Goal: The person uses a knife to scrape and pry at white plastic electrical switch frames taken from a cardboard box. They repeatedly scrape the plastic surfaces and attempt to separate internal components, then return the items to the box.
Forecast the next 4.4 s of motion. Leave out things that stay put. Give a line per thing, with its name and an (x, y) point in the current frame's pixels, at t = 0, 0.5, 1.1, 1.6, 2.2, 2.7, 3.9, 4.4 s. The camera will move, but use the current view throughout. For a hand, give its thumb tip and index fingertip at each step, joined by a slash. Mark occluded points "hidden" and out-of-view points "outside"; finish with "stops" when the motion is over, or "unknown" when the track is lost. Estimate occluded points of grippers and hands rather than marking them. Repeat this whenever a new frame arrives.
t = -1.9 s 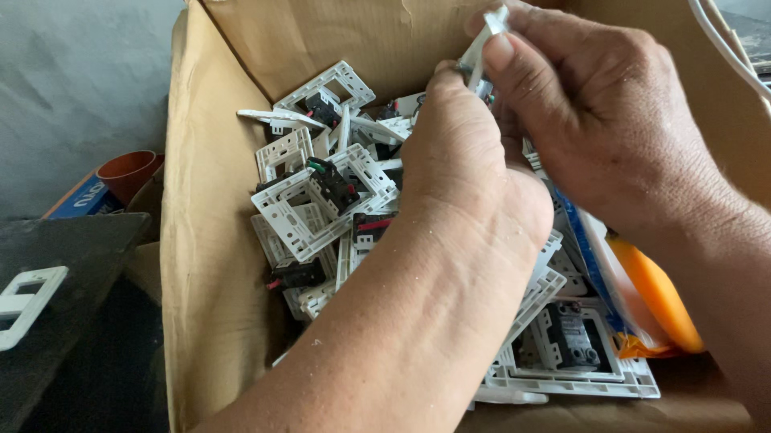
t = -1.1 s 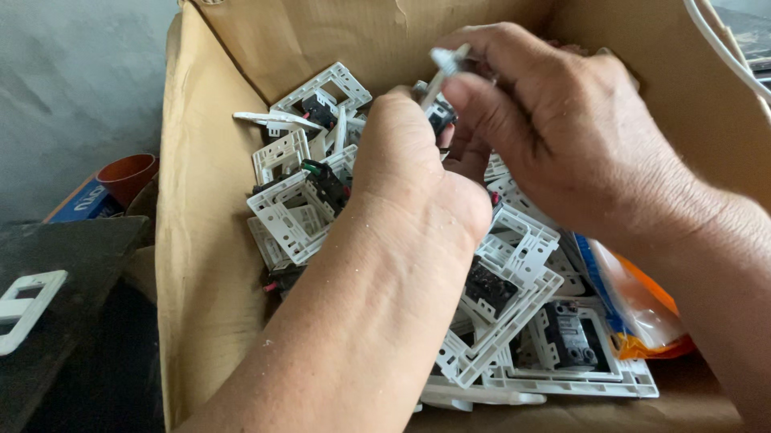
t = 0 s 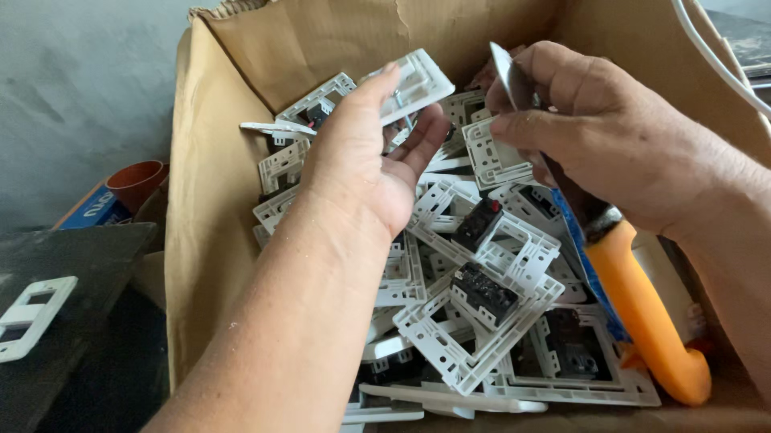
knife with orange handle: (602, 229) (592, 207) (440, 77) (594, 201) (601, 214) (594, 218) (602, 212) (593, 216)
white switch frame with black module and red and green wire stubs: (404, 90) (412, 102) (413, 115) (442, 84) (458, 132) (475, 167) (468, 160) (468, 162)
left hand: (394, 62)/(398, 76) (381, 81)/(404, 81) (383, 115)/(403, 100) (412, 104)/(456, 91) (466, 82)/(485, 100) (482, 102)/(499, 152) (468, 110)/(502, 131) (474, 109)/(509, 132)
right hand: (494, 125)/(492, 117) (498, 95)/(508, 119) (422, 92)/(450, 96) (492, 63)/(502, 40) (516, 96)/(517, 88) (494, 117)/(503, 91) (524, 80)/(521, 121) (499, 93)/(504, 117)

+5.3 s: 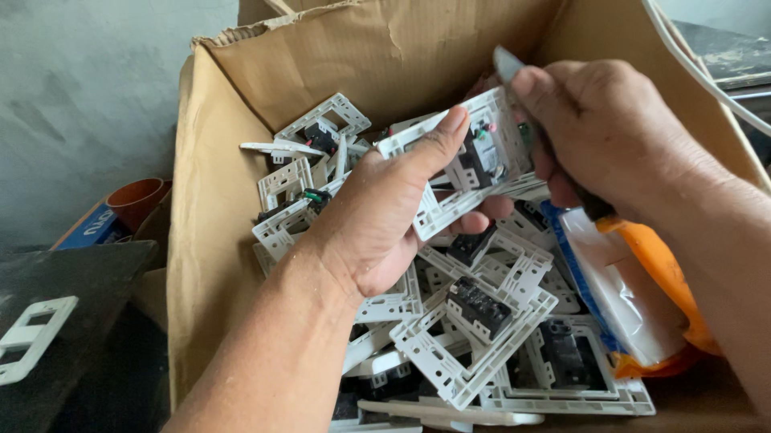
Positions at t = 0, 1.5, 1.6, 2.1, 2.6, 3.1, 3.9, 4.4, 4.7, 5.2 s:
knife with orange handle: (605, 216) (461, 112) (486, 86) (584, 221) (473, 88) (472, 91) (595, 229) (578, 241) (573, 243) (581, 238)
white switch frame with black module and red and green wire stubs: (464, 159) (433, 151) (442, 144) (424, 131) (432, 137) (403, 165) (403, 119) (402, 111) stops
left hand: (457, 114)/(499, 132) (439, 101)/(469, 118) (435, 103)/(467, 117) (400, 77)/(437, 80) outside/(431, 93) (385, 113)/(408, 117) (374, 79)/(394, 75) (369, 69)/(381, 62) (373, 62)/(379, 67) (373, 68)/(378, 65)
right hand: (534, 86)/(540, 145) (466, 144)/(464, 121) (509, 133)/(513, 134) (484, 124)/(502, 149) (417, 182)/(477, 102) (457, 104)/(487, 106) (496, 127)/(514, 154) (475, 132)/(500, 154) (463, 129)/(494, 159) (464, 123)/(481, 147)

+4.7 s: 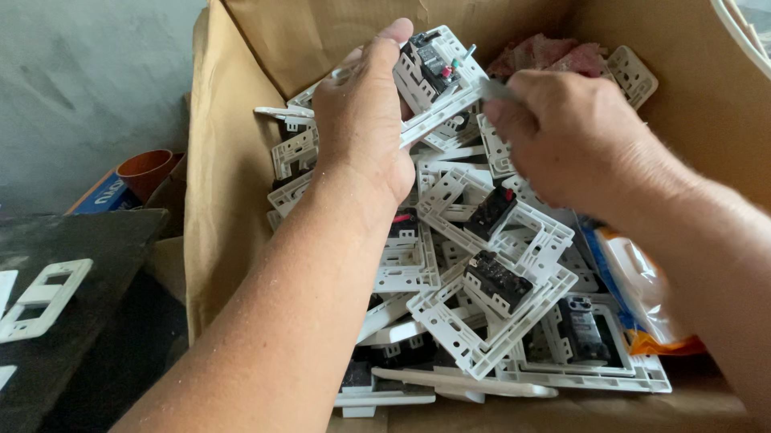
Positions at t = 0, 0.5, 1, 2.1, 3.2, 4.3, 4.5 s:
knife with orange handle: (600, 231) (609, 226) (626, 225) (636, 240) (618, 254) (636, 231) (629, 232)
white switch frame with black module and red and green wire stubs: (426, 82) (427, 85) (424, 85) (421, 54) (428, 63) (438, 60) (431, 63)
left hand: (395, 32)/(400, 38) (395, 38)/(400, 36) (382, 43)/(395, 28) (362, 26)/(389, 7) (378, 30)/(395, 10) (375, 23)/outside (369, 25)/(391, 1)
right hand: (488, 107)/(518, 141) (490, 99)/(505, 127) (505, 102)/(542, 145) (466, 76)/(463, 4) (508, 75)/(517, 42) (503, 76)/(487, 44) (505, 76)/(498, 52)

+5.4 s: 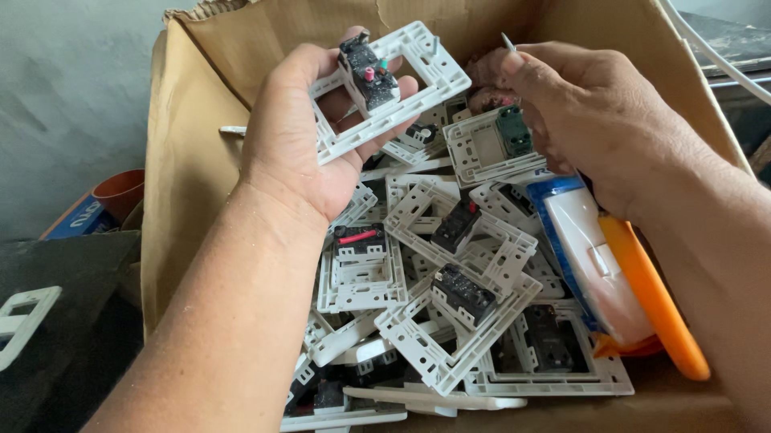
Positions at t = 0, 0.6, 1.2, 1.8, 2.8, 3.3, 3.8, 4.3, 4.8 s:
knife with orange handle: (612, 224) (565, 221) (558, 221) (564, 236) (425, 138) (455, 109) (567, 246) (435, 146) (562, 254)
white switch frame with black module and red and green wire stubs: (378, 91) (355, 98) (373, 94) (381, 105) (374, 100) (388, 94) (388, 97) (388, 112) (395, 94)
left hand: (326, 52)/(361, 39) (305, 64)/(331, 48) (319, 61)/(337, 46) (330, 75)/(345, 61) (322, 75)/(338, 59) (332, 65)/(347, 62) (335, 69)/(354, 53) (333, 79)/(349, 63) (338, 68)/(353, 50)
right hand: (510, 66)/(482, 79) (483, 135)/(486, 167) (466, 129)/(505, 178) (471, 142)/(510, 177) (438, 163)/(469, 174) (453, 136)/(483, 146) (465, 154)/(482, 184) (442, 171)/(449, 188) (455, 156)/(489, 201)

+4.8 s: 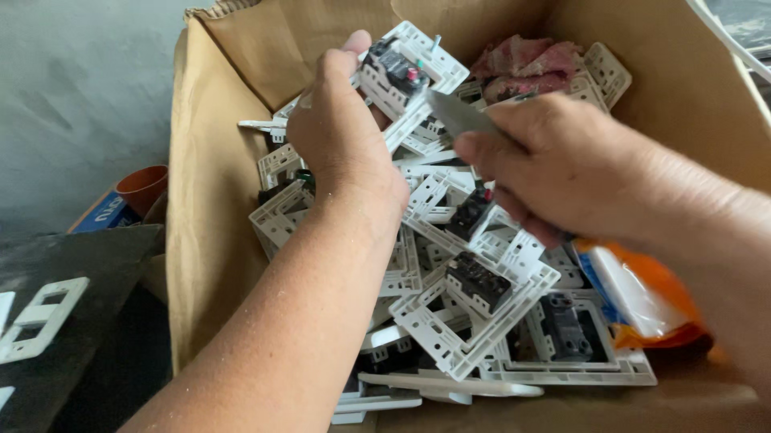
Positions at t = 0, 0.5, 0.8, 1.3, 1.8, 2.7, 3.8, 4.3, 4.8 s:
knife with orange handle: (578, 243) (428, 127) (424, 138) (432, 129) (448, 114) (605, 261) (602, 270) (600, 264) (605, 251)
white switch frame with black module and red and green wire stubs: (404, 82) (385, 80) (389, 69) (392, 48) (399, 39) (397, 67) (407, 51) (408, 53) (371, 62)
left hand: (345, 56)/(360, 37) (323, 60)/(341, 45) (324, 46)/(344, 26) (312, 21)/(353, 9) (325, 19)/(364, 3) (308, 49)/(348, 31) (319, 25)/(361, 14) (333, 17)/(370, 8) (302, 33)/(331, 23)
right hand: (466, 144)/(501, 190) (457, 170)/(475, 145) (441, 170)/(485, 184) (448, 152)/(491, 198) (461, 139)/(490, 171) (450, 147)/(467, 86) (461, 126)/(441, 60) (464, 117)/(450, 64) (460, 124)/(458, 57)

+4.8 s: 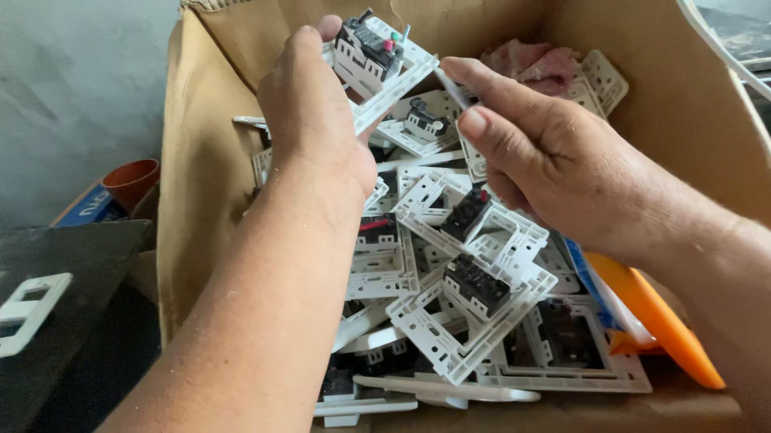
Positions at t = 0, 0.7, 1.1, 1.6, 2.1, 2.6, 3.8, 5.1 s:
knife with orange handle: (599, 261) (585, 274) (589, 276) (590, 276) (675, 199) (592, 248) (604, 262) (635, 212)
white switch frame with black module and red and green wire stubs: (373, 67) (397, 82) (403, 86) (404, 82) (402, 98) (374, 82) (391, 90) (416, 81)
left hand: (307, 36)/(335, 27) (329, 45)/(365, 36) (330, 62)/(362, 51) (331, 52)/(370, 39) (337, 48)/(370, 41) (314, 47)/(341, 40) (339, 44)/(366, 44) (341, 25)/(377, 28)
right hand: (461, 132)/(460, 66) (428, 163)/(419, 98) (434, 163)/(420, 104) (462, 152)/(450, 105) (572, 26)/outside (484, 132)/(474, 76) (444, 178)/(418, 117) (544, 59)/(514, 6)

